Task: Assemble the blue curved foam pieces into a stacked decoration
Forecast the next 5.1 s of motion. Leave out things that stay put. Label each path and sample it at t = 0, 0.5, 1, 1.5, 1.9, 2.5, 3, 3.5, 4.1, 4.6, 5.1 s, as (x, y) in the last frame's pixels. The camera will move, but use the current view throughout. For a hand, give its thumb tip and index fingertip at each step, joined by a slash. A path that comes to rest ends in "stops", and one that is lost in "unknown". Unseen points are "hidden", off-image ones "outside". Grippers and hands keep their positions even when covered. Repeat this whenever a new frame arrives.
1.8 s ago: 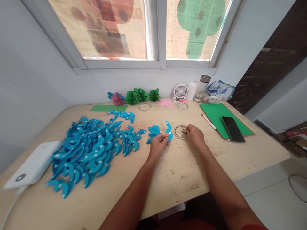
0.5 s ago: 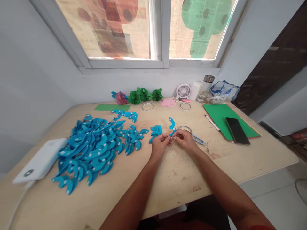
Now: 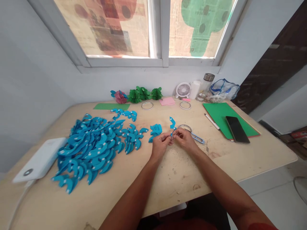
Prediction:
right hand: (174, 136)/(173, 137) (174, 137)/(173, 137) (174, 137)/(173, 137) (174, 137)/(173, 138) (174, 137)/(173, 138) (174, 137)/(173, 137) (174, 138)/(173, 138) (174, 138)/(171, 137) (175, 138)/(170, 137) (176, 136)/(172, 129) (174, 134)/(174, 137)

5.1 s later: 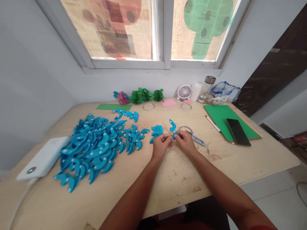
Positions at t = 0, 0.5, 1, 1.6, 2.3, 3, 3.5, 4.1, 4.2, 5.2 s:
blue curved foam piece with white dots: (173, 129) (173, 128) (167, 133) (169, 137) (168, 135) (170, 140) (179, 145) (185, 148) (185, 148) (180, 139)
thin roll of white tape: (186, 132) (186, 132) (186, 132) (186, 132) (186, 132) (186, 132) (186, 132) (186, 132) (183, 132) (179, 141)
thread snips with black blades: (197, 139) (197, 139) (197, 139) (197, 139) (197, 139) (197, 139) (194, 139) (201, 135) (202, 136) (207, 133)
left hand: (172, 136)/(173, 137) (170, 136)/(169, 132) (170, 135)/(167, 130) (170, 136)/(167, 129) (169, 137)/(166, 132) (172, 137)/(169, 138) (179, 145)/(181, 145) (181, 147)/(186, 146) (181, 147)/(186, 145) (185, 141)/(183, 140)
right hand: (175, 135)/(175, 139) (175, 135)/(175, 140) (171, 140)/(175, 144) (171, 140)/(174, 144) (175, 135)/(177, 143) (190, 126)/(188, 130) (195, 137)/(196, 134) (196, 132)/(197, 133) (196, 132)/(197, 133) (199, 130)/(196, 130)

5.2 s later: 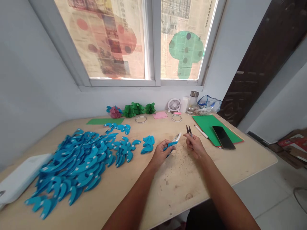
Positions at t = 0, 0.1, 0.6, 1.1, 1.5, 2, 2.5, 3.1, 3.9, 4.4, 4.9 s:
thread snips with black blades: (190, 134) (192, 133) (194, 133) (192, 132) (193, 132) (190, 132) (187, 132) (178, 139) (184, 139) stops
left hand: (174, 147)/(173, 146) (175, 148)/(174, 147) (174, 147)/(175, 143) (177, 150)/(179, 142) (179, 151)/(179, 142) (177, 148)/(178, 142) (176, 151)/(178, 142) (172, 144)/(171, 137) (169, 144)/(169, 136) (171, 146)/(172, 140) (171, 146)/(172, 140)
right hand: (186, 135)/(185, 136) (185, 136)/(185, 136) (186, 137)/(188, 138) (184, 137)/(186, 138) (184, 138)/(185, 141) (182, 139)/(183, 141) (181, 137)/(181, 139) (179, 138)/(175, 147) stops

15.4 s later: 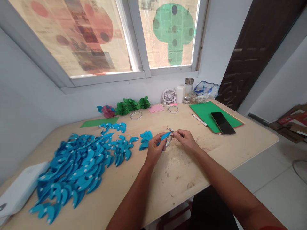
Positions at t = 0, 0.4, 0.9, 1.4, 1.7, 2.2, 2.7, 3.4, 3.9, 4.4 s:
blue curved foam piece with white dots: (165, 136) (165, 136) (159, 135) (161, 136) (161, 136) (161, 136) (162, 136) (171, 140) (173, 139) (157, 137)
thread snips with black blades: (174, 132) (174, 132) (174, 132) (173, 132) (173, 132) (173, 132) (174, 132) (181, 128) (182, 128) (178, 130)
left hand: (168, 139)/(169, 134) (168, 139)/(169, 134) (161, 135)/(162, 130) (164, 137)/(165, 131) (164, 136)/(166, 131) (164, 136)/(165, 131) (164, 136)/(166, 131) (170, 139)/(173, 131) (169, 140)/(174, 134) (161, 135)/(159, 130)
right hand: (173, 134)/(173, 138) (173, 133)/(174, 139) (173, 134)/(175, 139) (173, 134)/(173, 139) (173, 134)/(174, 140) (173, 134)/(174, 140) (173, 134)/(177, 141) (178, 129)/(182, 136) (178, 128)/(183, 136) (175, 132)/(179, 137)

